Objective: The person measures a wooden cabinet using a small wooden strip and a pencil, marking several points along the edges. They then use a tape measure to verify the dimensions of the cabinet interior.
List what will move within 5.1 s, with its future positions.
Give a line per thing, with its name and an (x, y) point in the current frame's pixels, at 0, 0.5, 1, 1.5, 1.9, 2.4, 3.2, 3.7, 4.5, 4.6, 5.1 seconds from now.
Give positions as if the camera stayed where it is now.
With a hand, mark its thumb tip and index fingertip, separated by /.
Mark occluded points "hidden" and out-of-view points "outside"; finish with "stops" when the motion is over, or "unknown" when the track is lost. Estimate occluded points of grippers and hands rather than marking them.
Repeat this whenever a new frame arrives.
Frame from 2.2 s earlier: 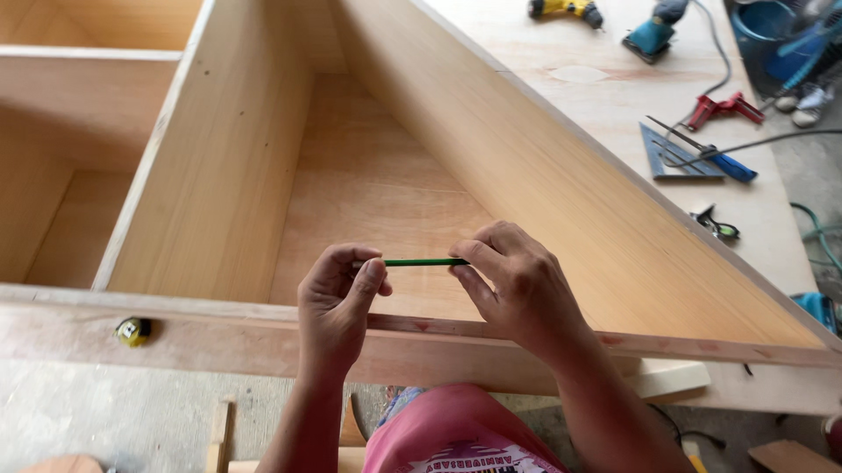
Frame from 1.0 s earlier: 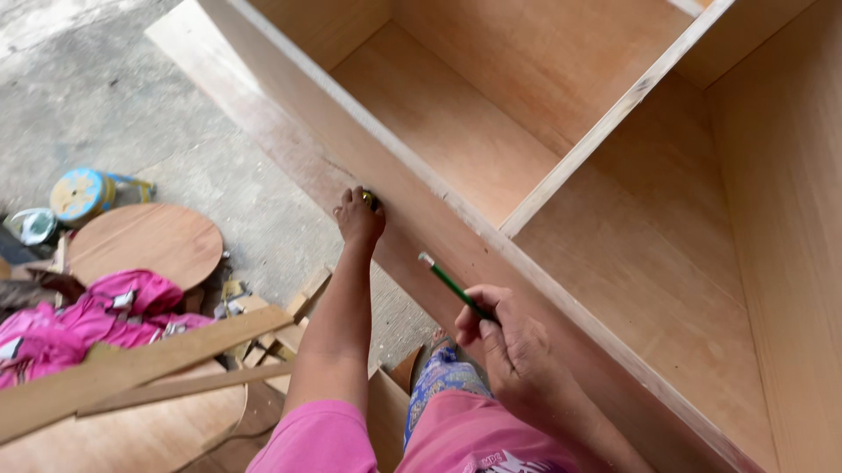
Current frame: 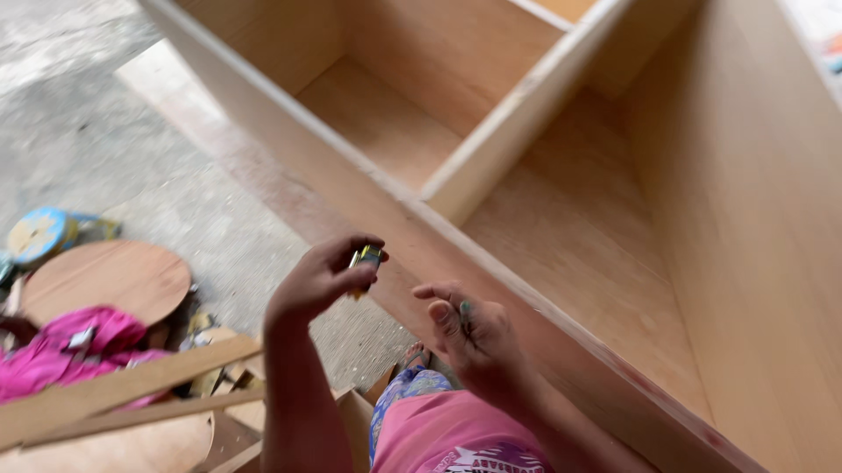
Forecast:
green pencil: (467, 318) (746, 376) outside outside outside outside outside outside outside outside outside
yellow and black tape measure: (364, 268) (706, 358) (804, 434) outside outside outside outside outside outside outside outside
left hand: (376, 268)/(383, 247) (723, 426)/(767, 325) outside (815, 371)/(804, 387) outside outside outside outside outside outside outside
right hand: (435, 308)/(417, 300) (746, 396)/(710, 315) (808, 456)/(824, 410) outside/(789, 442) outside outside outside outside outside outside outside

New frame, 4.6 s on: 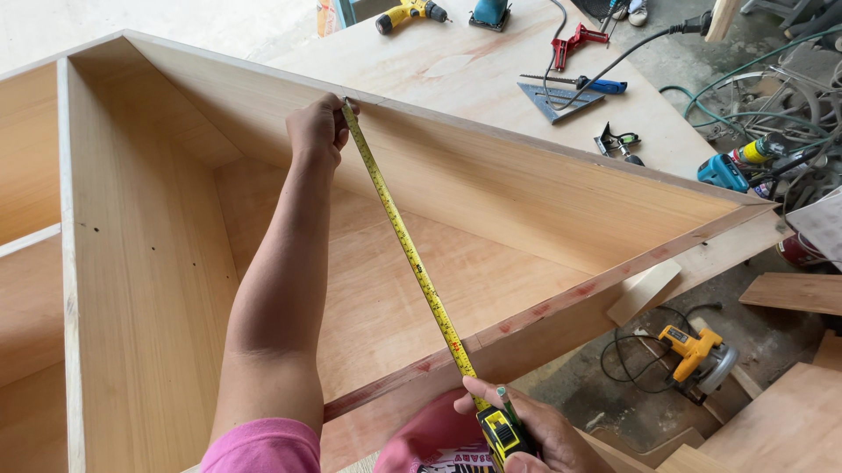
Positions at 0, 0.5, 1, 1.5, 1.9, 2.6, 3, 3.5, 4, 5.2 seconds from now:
left hand: (340, 106)/(345, 105) (343, 106)/(349, 101) (339, 93)/(338, 96) (339, 106)/(343, 99) (343, 103)/(341, 97) (344, 107)/(341, 100) (342, 108)/(341, 101) (342, 107)/(341, 101) (344, 110)/(343, 101) (345, 115)/(321, 117)

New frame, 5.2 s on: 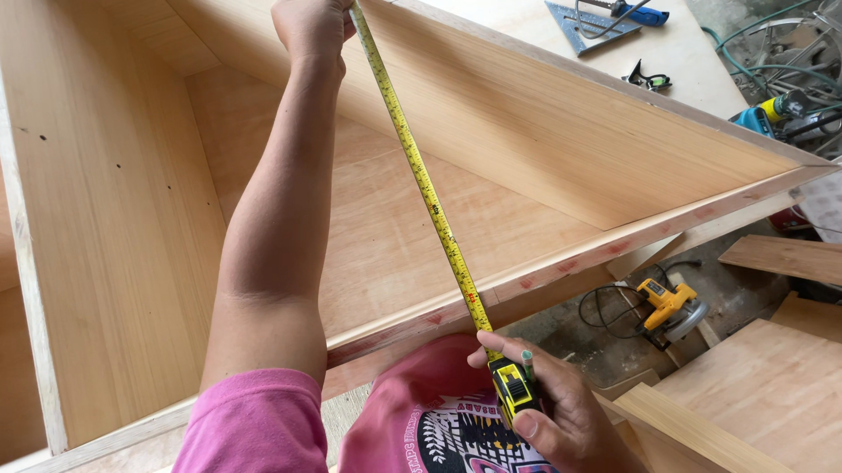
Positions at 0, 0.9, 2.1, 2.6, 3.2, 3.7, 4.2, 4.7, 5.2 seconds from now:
green pencil: (529, 371) (536, 359) (532, 336) (533, 333) stops
left hand: (348, 9)/(319, 7) (348, 2)/outside (345, 8)/(318, 7) (347, 8)/(319, 7) (347, 7)/(318, 7) (348, 7)/(318, 9) (350, 8)/(319, 8) (354, 5)/(321, 8) (352, 5)/(337, 0)
right hand: (521, 413)/(483, 338) (536, 406)/(485, 338) (536, 389)/(485, 331) (542, 386)/(486, 332) stops

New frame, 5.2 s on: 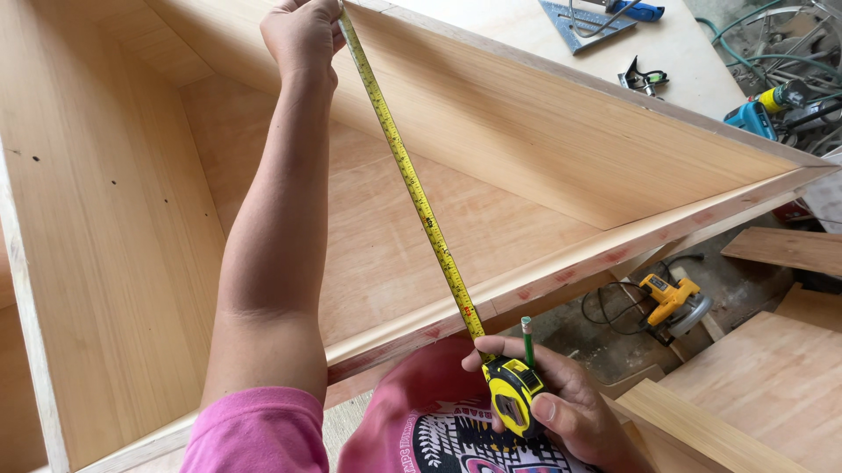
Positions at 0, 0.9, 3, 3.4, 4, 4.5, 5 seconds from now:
green pencil: (529, 344) (522, 342) (484, 395) outside outside (593, 358) (537, 328)
yellow and black tape measure: (514, 394) (507, 390) (463, 422) outside (324, 457) (348, 369) (350, 358)
left hand: (335, 14)/(320, 10) (331, 8)/outside outside outside (299, 433)/(352, 403) (355, 330)/(378, 335) (364, 319)/(391, 324)
right hand: (533, 398)/(480, 341) (531, 396)/(478, 342) (471, 461)/(436, 378) outside outside/(335, 420) (532, 344)/(498, 307) (452, 318)/(453, 322)

